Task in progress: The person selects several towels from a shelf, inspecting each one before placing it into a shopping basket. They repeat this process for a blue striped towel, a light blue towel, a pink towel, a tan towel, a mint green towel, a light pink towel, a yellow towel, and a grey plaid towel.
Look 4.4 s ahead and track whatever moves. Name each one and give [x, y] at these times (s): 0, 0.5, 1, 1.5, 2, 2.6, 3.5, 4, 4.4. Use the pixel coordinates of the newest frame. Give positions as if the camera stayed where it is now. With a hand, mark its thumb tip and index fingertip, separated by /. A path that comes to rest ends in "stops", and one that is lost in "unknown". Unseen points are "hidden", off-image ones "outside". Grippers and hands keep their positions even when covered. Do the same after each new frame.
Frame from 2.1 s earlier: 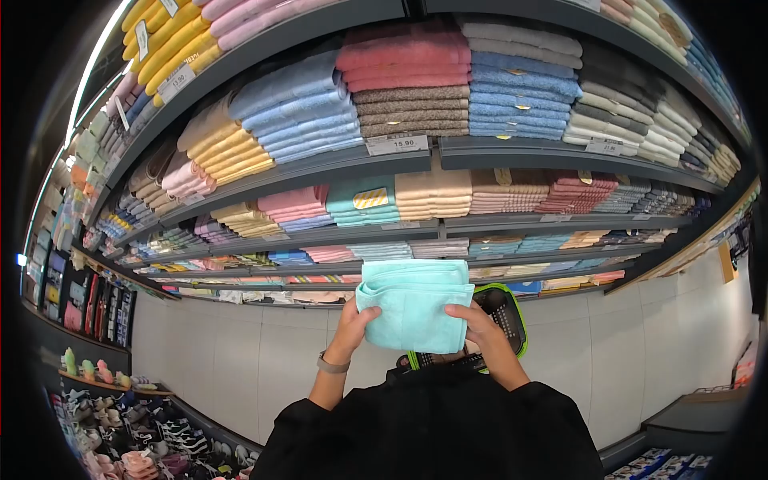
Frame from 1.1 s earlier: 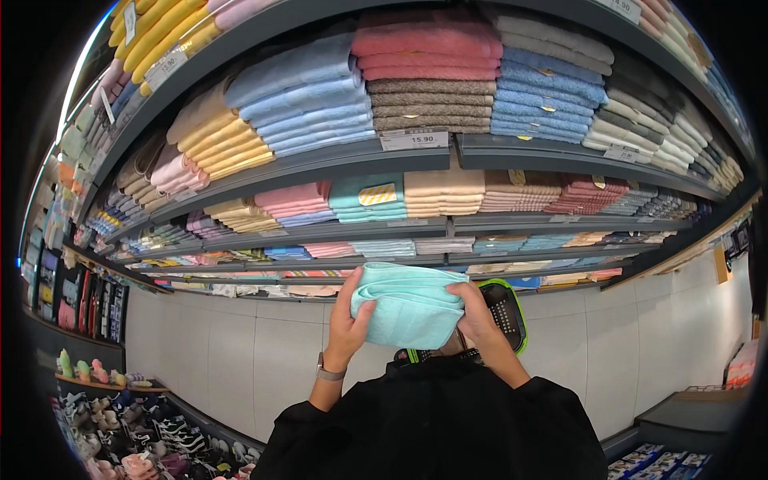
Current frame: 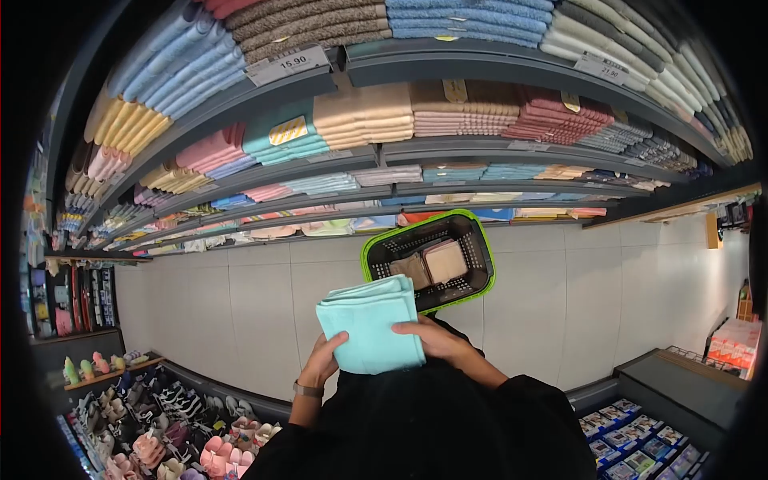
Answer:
mint green towel: [371, 326] [370, 339] [413, 284] [394, 270] [311, 288] stops
black shopping basket with green rim: [428, 262] [428, 262] [428, 262] [428, 262] [428, 262] [373, 262] [287, 267] [275, 269] [286, 281]
left hand: [345, 331]/[350, 320] [344, 341]/[344, 330] [352, 382]/[357, 383] [372, 394]/[373, 395] [376, 393]/[379, 393] [351, 409]/[356, 409] [273, 395]/[279, 395] [259, 385]/[265, 386] [249, 360]/[255, 362]
right hand: [395, 326]/[383, 316] [396, 346]/[379, 336] [443, 293]/[437, 288] [407, 274]/[405, 272] [412, 282]/[417, 274] [374, 314]/[384, 299] [302, 303]/[306, 298] [283, 303]/[290, 300] [314, 309]/[317, 311]

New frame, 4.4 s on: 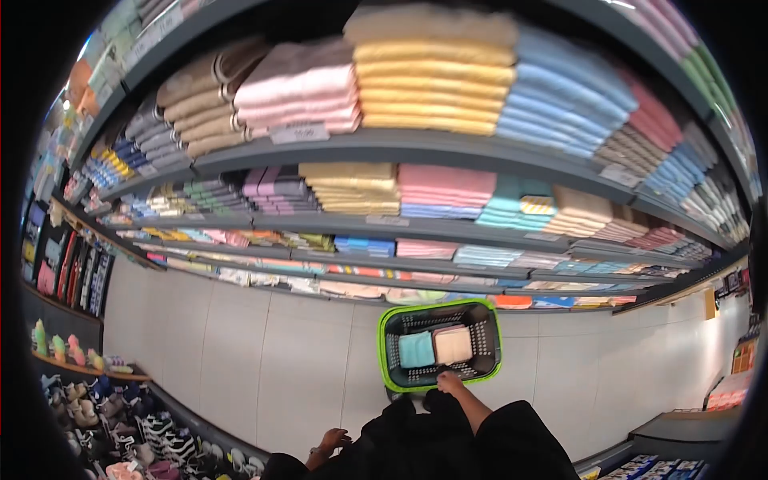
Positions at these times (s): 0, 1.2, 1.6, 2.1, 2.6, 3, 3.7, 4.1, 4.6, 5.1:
light pink towel: [446, 176] [444, 179] [447, 246] [441, 282] [439, 298] [455, 290] [458, 298] [451, 301] [438, 300] [414, 353]
black shopping basket with green rim: [440, 346] [490, 369] stops
left hand: [344, 430]/[349, 431] [461, 192]/[466, 174] [473, 310]/[492, 284] [433, 280]/[431, 266] [435, 286]/[421, 252] [431, 322]/[428, 303] [436, 315]/[435, 298] [434, 312]/[432, 290] [425, 294]/[418, 276] [376, 346]/[370, 348]
right hand: [436, 378]/[435, 380] [491, 277]/[471, 275] [512, 250]/[485, 232] [509, 287]/[485, 278] [495, 324]/[486, 298] [525, 314]/[507, 289] [525, 326]/[509, 295] [511, 336]/[502, 301] [484, 342]/[478, 309] [457, 357]/[448, 339]

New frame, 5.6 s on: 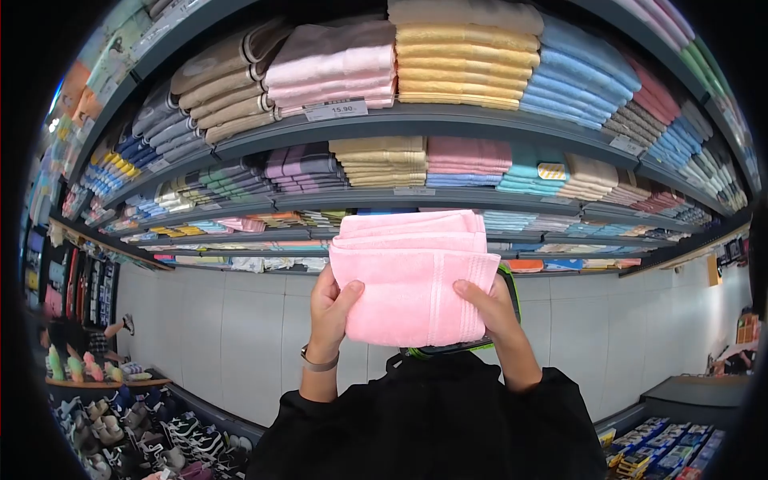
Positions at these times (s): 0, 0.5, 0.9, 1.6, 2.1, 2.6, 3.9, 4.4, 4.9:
light pink towel: [414, 280] [417, 313] [486, 322] [474, 308] [476, 319] stops
pale yellow towel: [378, 144] [378, 144] [378, 144] [378, 144] [378, 144] [378, 144] [509, 261] [519, 270] [515, 274]
left hand: [359, 283]/[352, 253] [377, 310]/[382, 302] [473, 327]/[467, 317] [467, 312]/[463, 308] [445, 313]/[445, 314] [391, 202]/[388, 189] [486, 264]/[481, 239] [489, 261]/[491, 250] [496, 281]/[498, 259]
right hand: [459, 285]/[450, 269] [448, 313]/[439, 302] [507, 317]/[502, 314] [487, 313]/[492, 306] [496, 326]/[495, 328] [506, 346]/[503, 348] [559, 265]/[536, 253] [563, 295]/[552, 267] [560, 284]/[555, 261]

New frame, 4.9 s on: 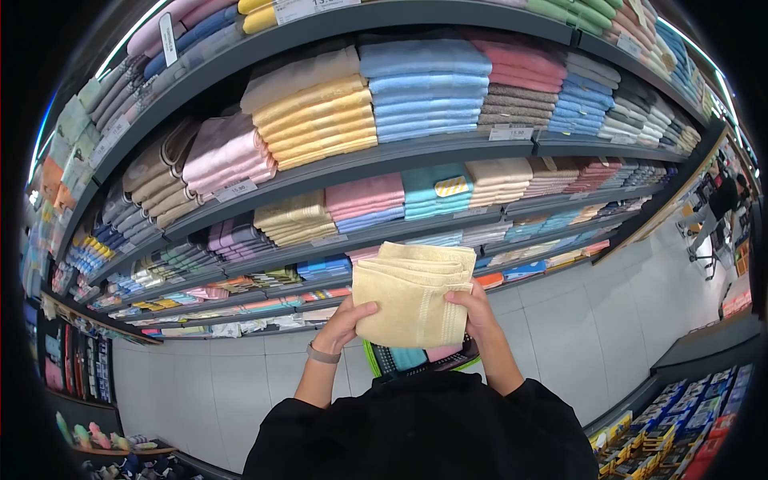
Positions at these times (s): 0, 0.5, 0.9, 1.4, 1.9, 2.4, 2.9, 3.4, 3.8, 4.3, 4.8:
pale yellow towel: [412, 295] [407, 295] [399, 311] [407, 321] [407, 267] [408, 273] [418, 290] [427, 297] [401, 315] [309, 370] [281, 372]
left hand: [377, 305]/[383, 285] [370, 308]/[363, 281] [368, 321]/[357, 304] [375, 344]/[363, 330] [350, 295]/[345, 282] [351, 296]/[346, 287] [370, 308]/[363, 298] [386, 346]/[365, 324] [347, 357]/[339, 355] [257, 393]/[253, 379] [251, 405]/[243, 384]
right hand: [447, 295]/[442, 273] [437, 311]/[429, 288] [426, 315]/[413, 285] [438, 299]/[432, 275] [446, 293]/[441, 278] [447, 295]/[444, 278] [465, 298]/[454, 270] [475, 285]/[456, 273] [443, 310]/[430, 292] [320, 375]/[324, 349] [297, 386]/[300, 363]

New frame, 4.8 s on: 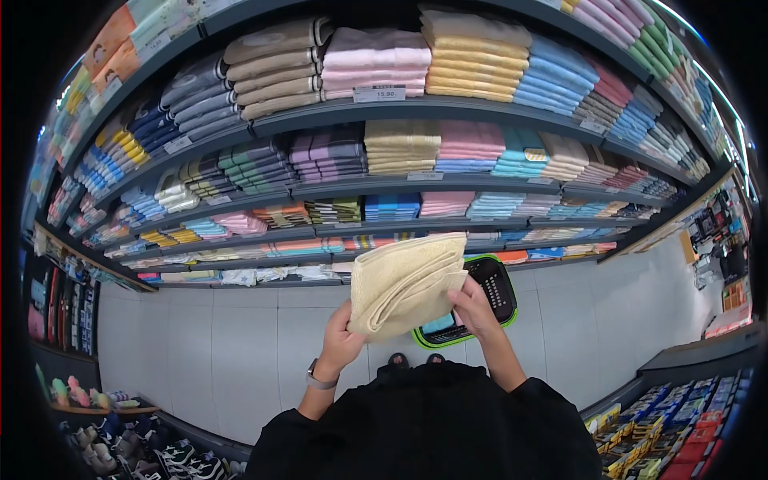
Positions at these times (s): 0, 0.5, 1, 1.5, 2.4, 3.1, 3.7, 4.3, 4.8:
pale yellow towel: [406, 286] [391, 302] [438, 297] [494, 300] [443, 303] [340, 317] stops
black shopping basket with green rim: [466, 301] [466, 301] [466, 301] [466, 301] [458, 299] [418, 307] [372, 305] [352, 302] [352, 302]
left hand: [376, 322]/[369, 295] [366, 308]/[358, 291] [409, 309]/[399, 295] [474, 323]/[468, 316] [435, 317]/[432, 316] [376, 360]/[376, 357] [311, 390]/[315, 391] [327, 288]/[329, 289] [353, 236]/[356, 230]
right hand: [448, 290]/[442, 270] [425, 320]/[429, 293] [466, 309]/[463, 293] [510, 308]/[505, 305] [503, 313]/[498, 317] [456, 329]/[452, 332] [409, 333]/[407, 335] [428, 326]/[425, 328] [457, 325]/[455, 327]

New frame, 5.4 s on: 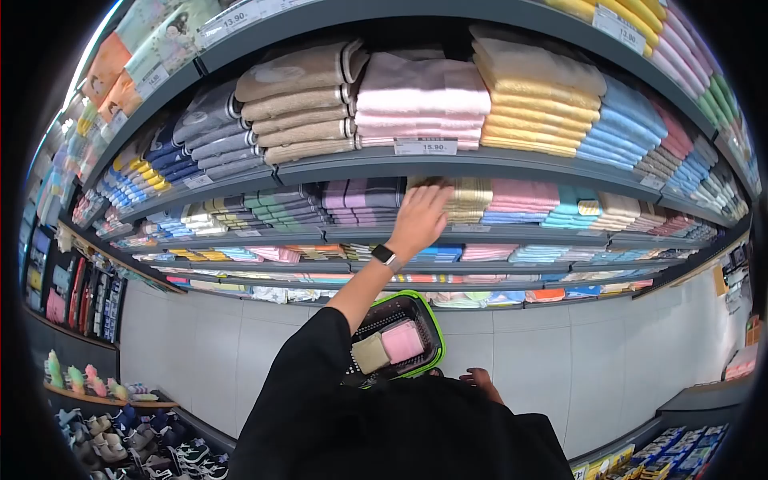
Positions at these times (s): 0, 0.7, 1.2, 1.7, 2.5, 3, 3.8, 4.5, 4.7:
grey and purple plaid towel: [364, 188] [362, 208] [406, 294] [422, 323] [399, 362] [399, 361] [388, 324] [413, 303] [402, 313]
left hand: [445, 213]/[450, 191] [353, 229]/[356, 208] [361, 318]/[354, 292] [385, 313]/[385, 293] [384, 373]/[403, 353] [397, 369]/[392, 357] [409, 366]/[400, 352] [419, 359]/[424, 349] [425, 370]/[430, 354]
right hand: [469, 369]/[465, 368] [423, 289]/[403, 289] [441, 292]/[415, 290] [487, 319]/[458, 313] [412, 386]/[409, 352] [404, 379]/[406, 355] [414, 318]/[403, 312] [440, 306]/[436, 296] [430, 313]/[430, 301]

